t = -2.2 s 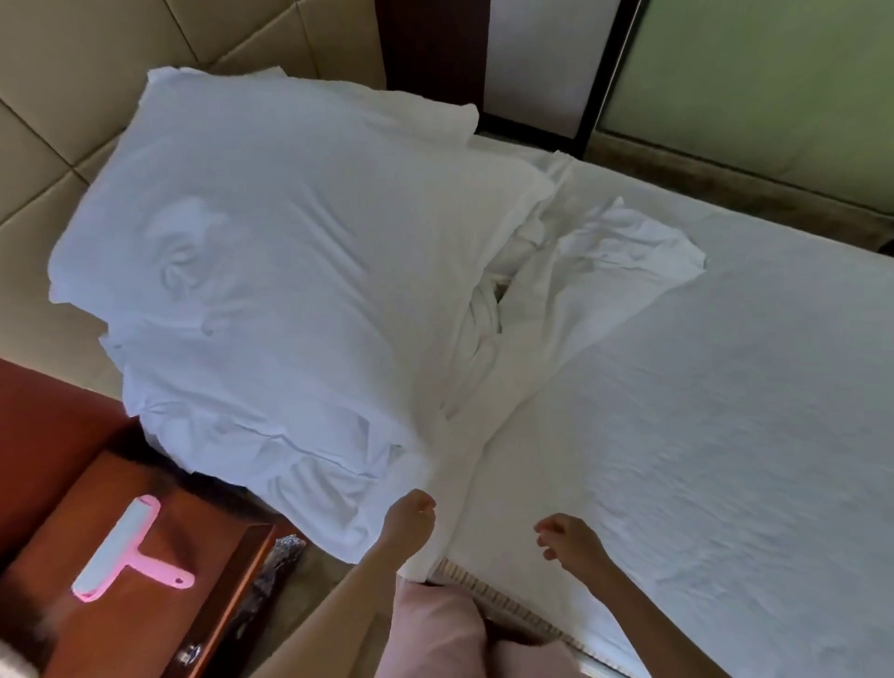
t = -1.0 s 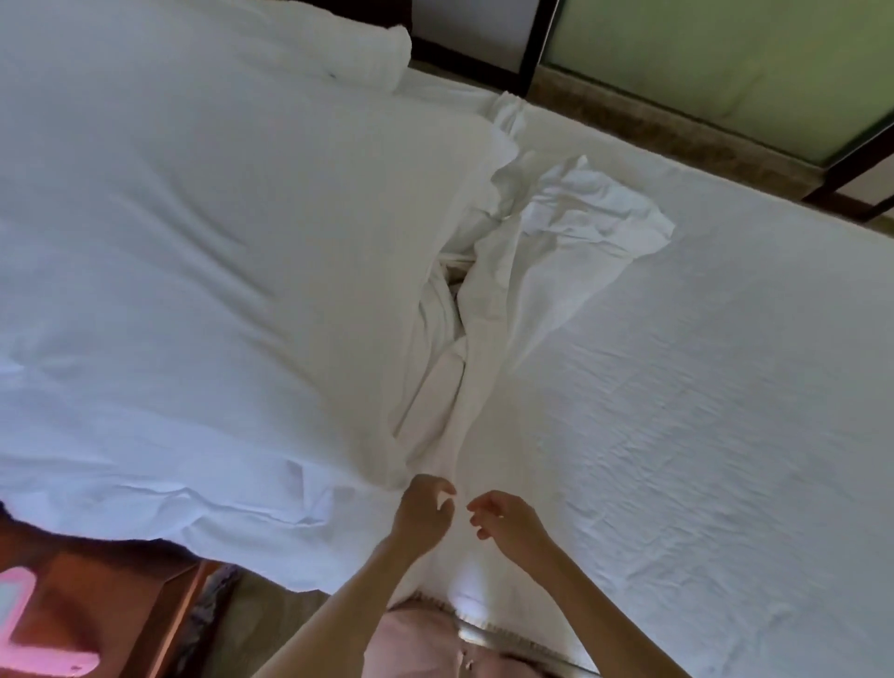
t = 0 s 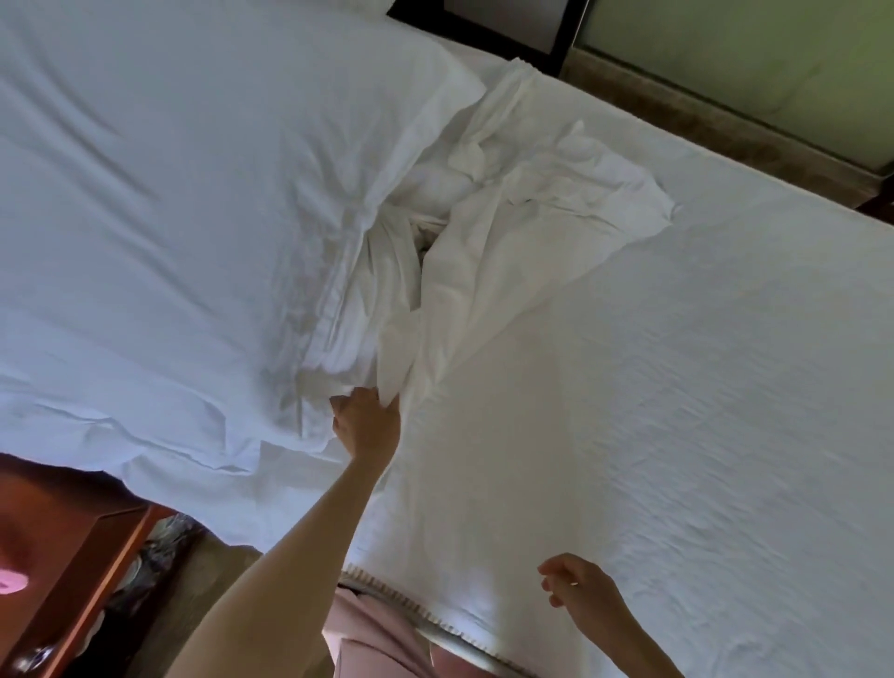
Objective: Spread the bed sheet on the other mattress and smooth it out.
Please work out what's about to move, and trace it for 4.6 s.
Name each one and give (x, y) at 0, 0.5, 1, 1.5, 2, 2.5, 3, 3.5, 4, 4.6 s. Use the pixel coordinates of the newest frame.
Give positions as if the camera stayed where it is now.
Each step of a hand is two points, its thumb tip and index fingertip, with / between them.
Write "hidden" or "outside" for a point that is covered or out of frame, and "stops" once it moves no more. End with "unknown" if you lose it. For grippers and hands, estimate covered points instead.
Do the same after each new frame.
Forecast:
white bed sheet: (472, 287) (519, 363) (566, 498) outside outside outside outside outside outside outside
left hand: (394, 390)/(375, 402) (533, 589)/(522, 611) outside outside outside outside outside outside outside outside
right hand: (550, 585)/(538, 581) (475, 501)/(523, 464) (706, 584)/(696, 571) outside outside outside outside outside outside outside

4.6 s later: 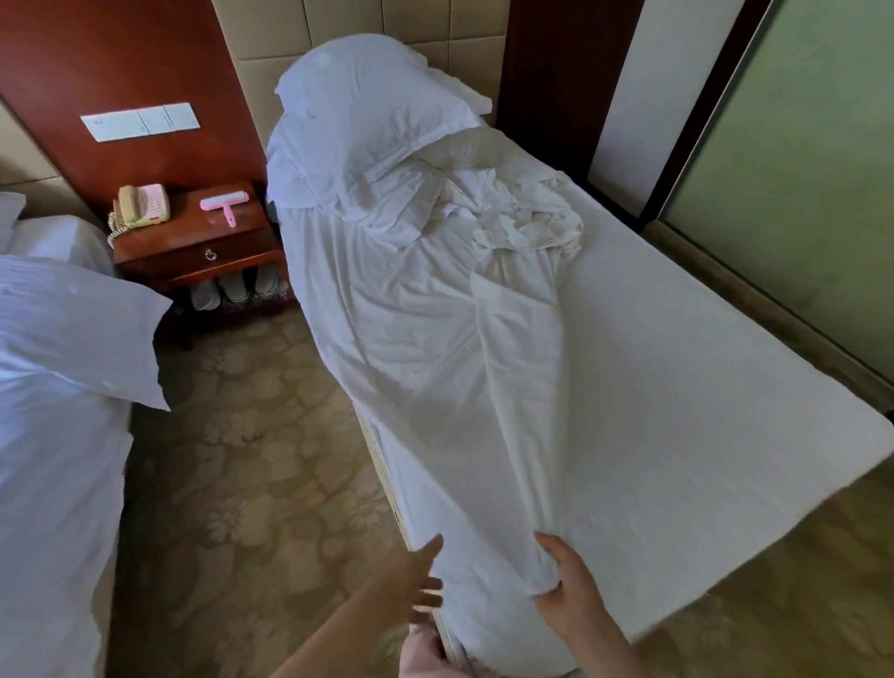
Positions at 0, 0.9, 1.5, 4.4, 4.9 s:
white bed sheet: (454, 328) (534, 398) (580, 356) outside outside
left hand: (447, 537)/(438, 570) (566, 642)/(569, 637) (674, 660)/(651, 638) outside outside
right hand: (519, 533)/(523, 537) (643, 640)/(628, 650) (590, 502)/(564, 514) unknown

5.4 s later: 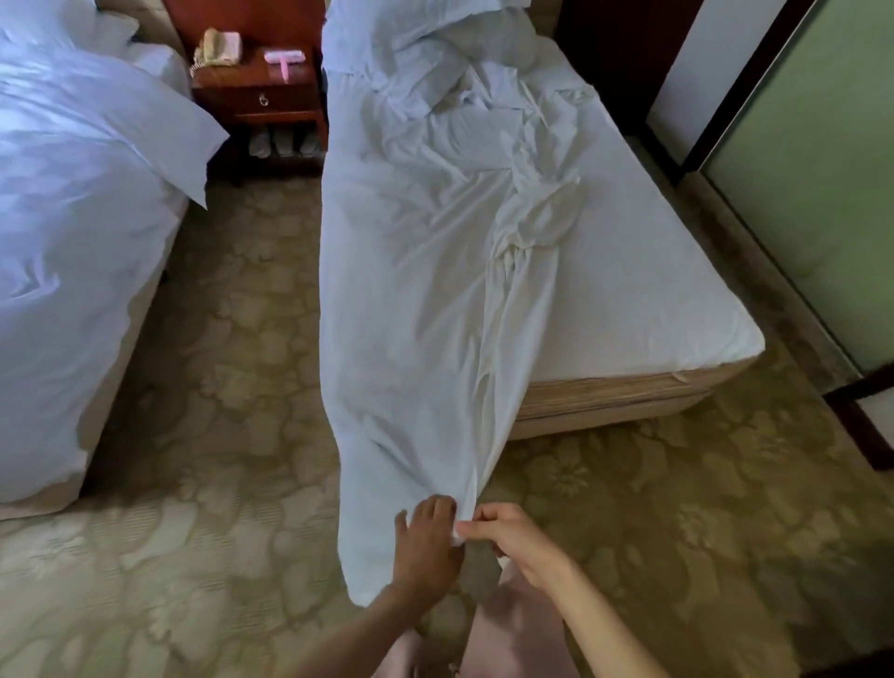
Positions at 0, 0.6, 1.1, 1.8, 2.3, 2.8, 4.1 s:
white bed sheet: (440, 273) (462, 243) (458, 244) (546, 259) (556, 299) (567, 342) (693, 259)
left hand: (464, 536)/(454, 504) (466, 549)/(477, 546) (474, 567)/(490, 553) (488, 571)/(503, 533) unknown
right hand: (455, 530)/(460, 535) (467, 400)/(468, 395) (496, 339)/(497, 350) (705, 232)/(676, 254) unknown

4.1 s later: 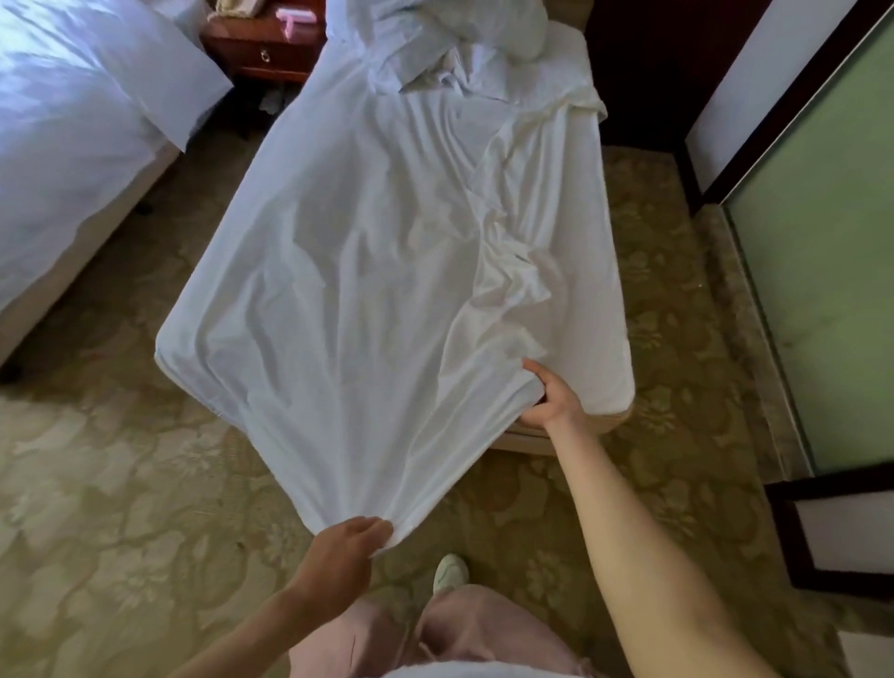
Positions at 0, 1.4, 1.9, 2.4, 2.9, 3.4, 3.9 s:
white bed sheet: (384, 273) hidden hidden (439, 320) (443, 308) (413, 263) (413, 263)

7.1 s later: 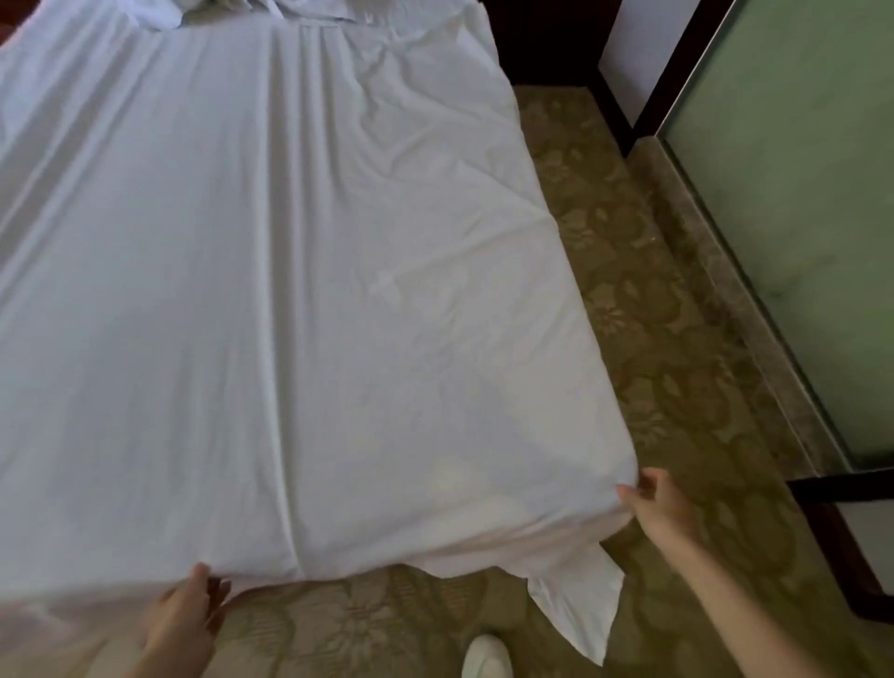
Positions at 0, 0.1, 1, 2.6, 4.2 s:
white bed sheet: hidden (276, 285) (284, 295) (274, 286) (91, 282)

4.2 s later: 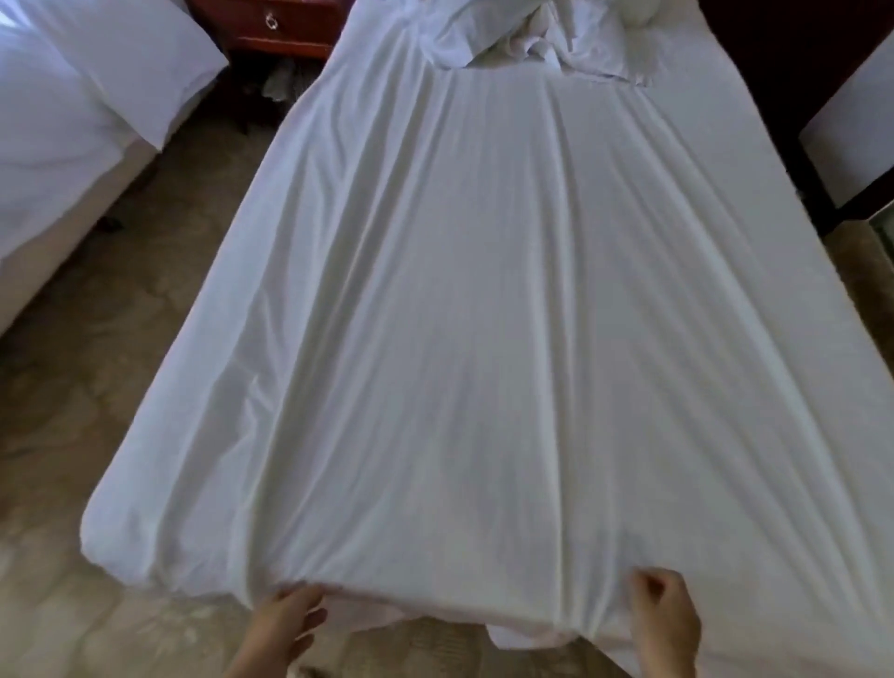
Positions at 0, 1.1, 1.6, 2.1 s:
white bed sheet: (496, 322) (327, 264) (334, 284) (344, 247)
left hand: (325, 586)/(321, 588) (69, 484)/(49, 491) (31, 446)/(21, 445) (75, 392)/(71, 398)
right hand: (610, 546)/(621, 564) (253, 456)/(252, 454) (173, 536)/(167, 522) (187, 457)/(174, 439)

